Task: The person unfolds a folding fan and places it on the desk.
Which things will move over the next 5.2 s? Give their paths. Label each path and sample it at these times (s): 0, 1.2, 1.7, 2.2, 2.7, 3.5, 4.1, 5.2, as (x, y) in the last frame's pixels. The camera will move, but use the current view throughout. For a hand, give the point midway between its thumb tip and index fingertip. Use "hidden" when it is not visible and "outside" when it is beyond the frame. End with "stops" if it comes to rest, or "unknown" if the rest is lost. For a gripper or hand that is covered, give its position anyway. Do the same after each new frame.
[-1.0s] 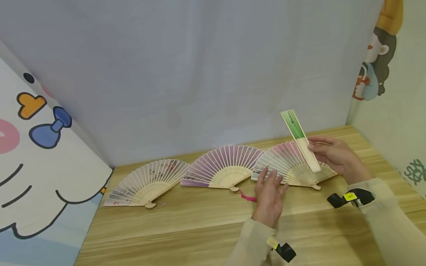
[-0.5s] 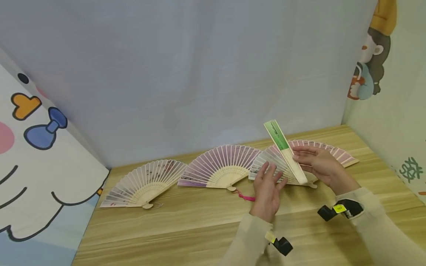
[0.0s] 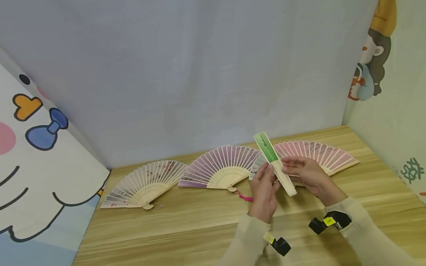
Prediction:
green folding fan: (275, 163) (273, 166) (270, 164) (265, 162) (264, 161) (263, 161) (262, 158) (261, 155)
left hand: (264, 161) (265, 168) (260, 169) (249, 171) (246, 172) (244, 172) (241, 175) (238, 177)

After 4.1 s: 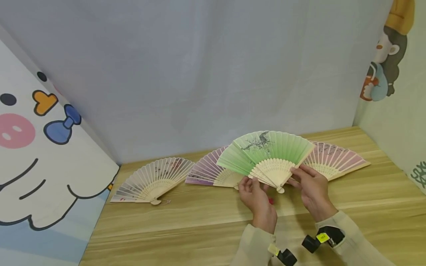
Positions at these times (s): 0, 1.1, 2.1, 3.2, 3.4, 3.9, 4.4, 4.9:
green folding fan: (270, 157) (269, 155) (264, 156) (226, 166) (217, 170) (195, 180) (185, 194) (180, 201)
left hand: (248, 173) (245, 176) (238, 178) (201, 188) (193, 192) (172, 204) (163, 217) (152, 225)
right hand: (288, 164) (288, 163) (286, 169) (251, 172) (241, 173) (220, 180) (210, 194) (204, 203)

